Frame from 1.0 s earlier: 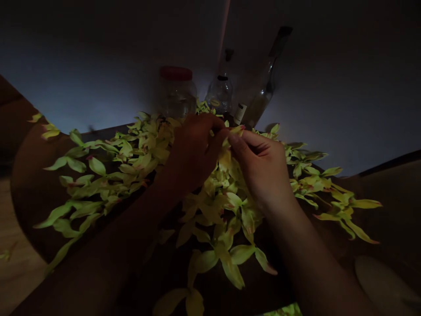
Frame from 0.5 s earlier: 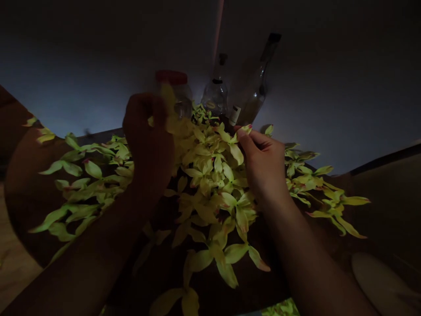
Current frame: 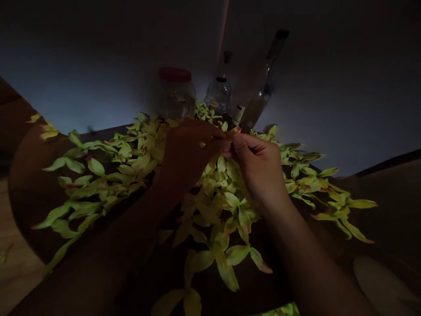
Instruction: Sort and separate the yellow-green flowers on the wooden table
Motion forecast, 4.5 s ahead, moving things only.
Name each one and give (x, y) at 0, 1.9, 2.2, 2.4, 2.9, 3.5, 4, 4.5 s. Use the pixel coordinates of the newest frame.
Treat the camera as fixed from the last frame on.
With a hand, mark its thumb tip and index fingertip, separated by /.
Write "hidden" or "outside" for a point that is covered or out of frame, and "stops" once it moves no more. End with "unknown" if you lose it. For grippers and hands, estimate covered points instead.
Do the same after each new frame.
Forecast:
yellow-green flower with reddish tips: (233, 133) (253, 133) (254, 134) hidden hidden hidden hidden hidden
yellow-green flower: hidden (193, 105) (186, 134) hidden hidden hidden hidden hidden
left hand: (222, 140)/(226, 139) (195, 117)/(199, 130) (175, 102)/(187, 125) (214, 156)/(222, 137) (219, 145)/(217, 135) (227, 145)/(222, 133) (225, 148)/(218, 146) (224, 145)/(221, 147)
right hand: (232, 133)/(224, 151) (247, 130)/(243, 132) (266, 121)/(253, 116) (222, 163)/(218, 145) (230, 144)/(227, 131) (228, 142)/(222, 139) (225, 142)/(230, 155) (225, 143)/(228, 150)

